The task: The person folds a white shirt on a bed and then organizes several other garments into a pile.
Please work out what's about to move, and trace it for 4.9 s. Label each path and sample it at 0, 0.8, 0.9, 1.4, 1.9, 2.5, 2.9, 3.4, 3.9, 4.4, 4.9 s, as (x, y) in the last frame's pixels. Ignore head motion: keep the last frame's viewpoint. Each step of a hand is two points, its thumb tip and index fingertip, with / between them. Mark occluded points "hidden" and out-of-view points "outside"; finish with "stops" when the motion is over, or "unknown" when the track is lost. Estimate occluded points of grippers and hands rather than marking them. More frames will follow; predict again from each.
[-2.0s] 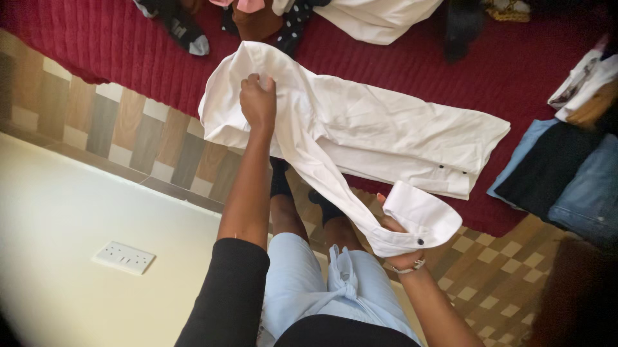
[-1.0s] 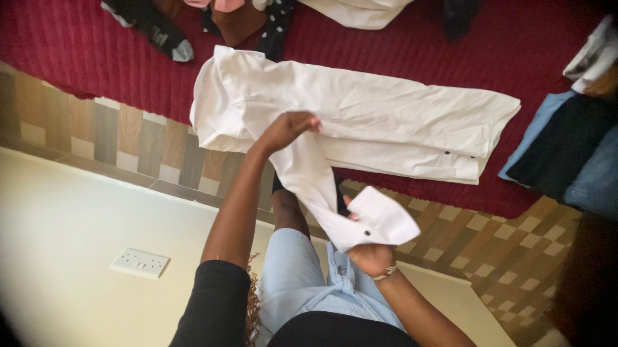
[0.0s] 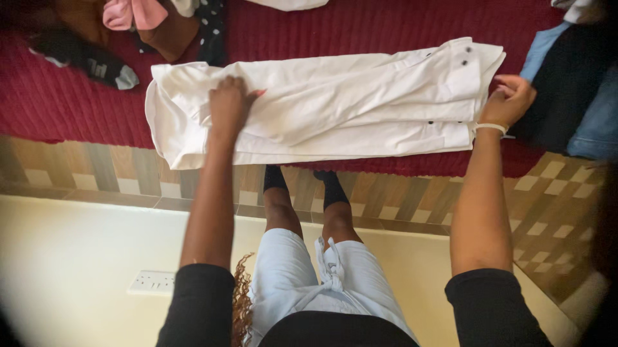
white dress shirt with black buttons: (323, 109) (316, 111) (319, 110) (324, 117) (325, 111) (326, 113) (332, 116) (335, 115) stops
left hand: (264, 95)/(247, 92) (372, 107)/(373, 99) (371, 105)/(371, 101) (378, 142)/(375, 130) (322, 132)/(317, 124) (211, 127)/(202, 108) (214, 111)/(211, 107) (226, 117)/(223, 110) (218, 130)/(215, 117) (226, 104)/(220, 105) (224, 118)/(220, 112)
right hand: (493, 84)/(501, 75) (452, 82)/(454, 84) (460, 80)/(458, 82) (476, 109)/(477, 111) (471, 93)/(489, 83) (295, 147)/(301, 147) (322, 149)/(320, 155) (309, 148)/(315, 140) (305, 155)/(307, 150) stops

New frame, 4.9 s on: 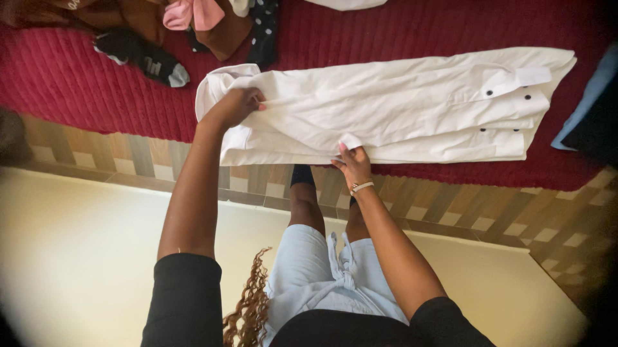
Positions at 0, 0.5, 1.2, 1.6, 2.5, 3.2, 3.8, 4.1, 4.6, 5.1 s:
white dress shirt with black buttons: (377, 110) (374, 110) (357, 106) (339, 119) (315, 128) (341, 111) (344, 110) (338, 105) (346, 111) (380, 103)
left hand: (262, 109)/(259, 103) (238, 121)/(240, 116) (239, 156)/(223, 135) (225, 145)/(223, 136) (231, 136)/(235, 126) (263, 141)/(262, 141) (378, 151)/(373, 154) (407, 143)/(403, 141) (456, 124)/(477, 91) (469, 119)/(480, 84)
right hand: (342, 145)/(342, 141) (339, 159)/(341, 154) (256, 135)/(257, 114) (233, 135)/(238, 121) (225, 127)/(235, 123) (406, 147)/(406, 146) (486, 139)/(506, 127) (476, 133)/(493, 125) (470, 139)/(481, 132) (494, 132)/(510, 123)

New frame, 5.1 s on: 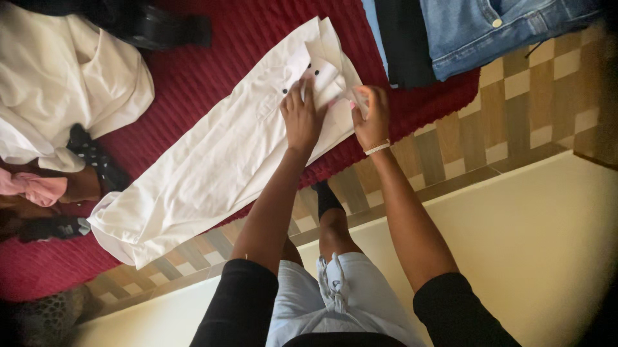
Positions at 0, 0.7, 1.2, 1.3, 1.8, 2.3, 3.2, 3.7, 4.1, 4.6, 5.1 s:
white dress shirt with black buttons: (237, 149) (234, 142) (232, 141) (231, 141) (230, 144) (233, 146) (245, 141) (238, 152) (245, 146) (248, 142) (250, 144)
left hand: (328, 105)/(308, 77) (301, 82)/(299, 75) (304, 82)/(301, 72) (296, 78)/(294, 75) (271, 67)/(276, 69) (287, 73)/(290, 62) (313, 141)/(320, 132) (231, 167)/(244, 143) (193, 207)/(197, 183) (201, 190)/(198, 182) (185, 184)/(191, 179)
right hand: (353, 103)/(359, 88) (341, 103)/(349, 79) (338, 101)/(347, 87) (344, 103)/(351, 87) (324, 103)/(338, 88) (324, 76)/(331, 62) (339, 73)/(346, 61) (334, 66)/(337, 50) (354, 75)/(357, 60) (355, 68)/(361, 57) (351, 34)/(352, 27)

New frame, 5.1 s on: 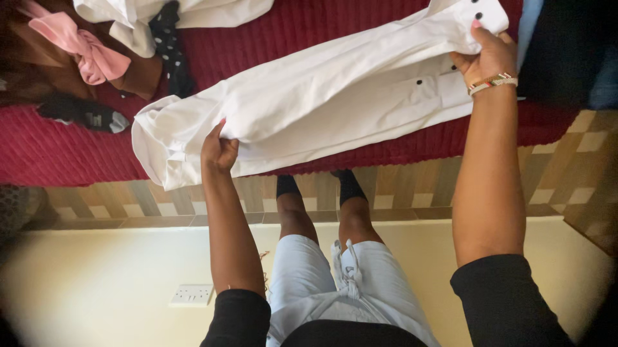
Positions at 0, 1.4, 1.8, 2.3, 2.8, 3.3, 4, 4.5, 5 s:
white dress shirt with black buttons: (314, 101) (312, 106) (303, 111) (294, 107) (295, 96) (270, 107) (269, 109) (269, 112) (241, 116)
left hand: (221, 120)/(228, 118) (303, 71)/(289, 52) (313, 75)/(307, 70) (345, 70)/(329, 55) (417, 95)/(410, 55) (324, 46)/(353, 58) (326, 76)/(311, 59) (342, 102)/(354, 64) (290, 80)/(313, 68)
right hand: (477, 24)/(476, 18) (478, 5)/outside (448, 44)/(454, 37) (436, 36)/(430, 66) (431, 56)/(430, 59) (368, 98)/(377, 53) (332, 97)/(353, 53) (416, 57)/(399, 69) (329, 109)/(333, 73)

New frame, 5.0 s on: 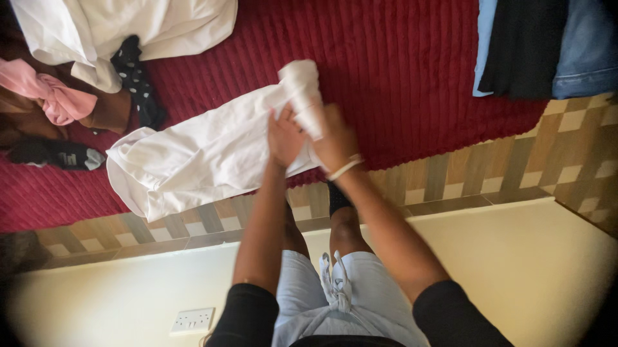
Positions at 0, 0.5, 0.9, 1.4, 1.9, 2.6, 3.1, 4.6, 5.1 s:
white dress shirt with black buttons: (227, 147) (220, 155) (223, 153) (222, 153) (220, 153) (254, 138) (256, 139) (280, 137) (281, 136)
left hand: (273, 108)/(295, 94) (253, 104)/(241, 95) (259, 101)/(256, 90) (284, 142)/(267, 124) (271, 150)/(250, 136) (391, 152)/(383, 131) (325, 97)/(320, 101) (354, 87)/(359, 79) (359, 98)/(359, 78)
right hand: (313, 134)/(313, 101) (282, 162)/(279, 142) (328, 128)/(329, 119) (327, 122)/(324, 126) (320, 124)/(328, 118) (382, 94)/(386, 77) (314, 140)/(348, 106) (425, 122)/(432, 121) (420, 97)/(416, 83)

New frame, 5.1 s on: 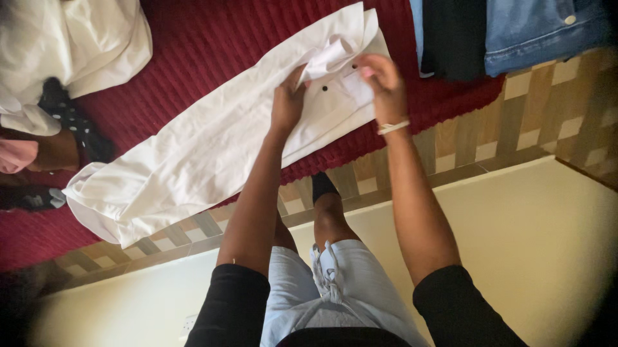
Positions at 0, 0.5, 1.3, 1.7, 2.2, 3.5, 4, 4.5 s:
white dress shirt with black buttons: (234, 137) (225, 136) (227, 129) (227, 128) (229, 125) (244, 131) (250, 124) (220, 119)
left hand: (309, 83)/(306, 62) (291, 56)/(292, 40) (300, 55)/(303, 35) (302, 47)/(305, 25) (302, 40)/(304, 10) (224, 184)/(235, 177) (208, 176)/(218, 176) (89, 131)/(97, 125)
right hand: (362, 72)/(361, 57) (359, 64)/(372, 42) (347, 67)/(376, 54) (346, 67)/(357, 53) (350, 43)/(359, 16) (367, 49)/(368, 32) (385, 17)/(391, 5) outside

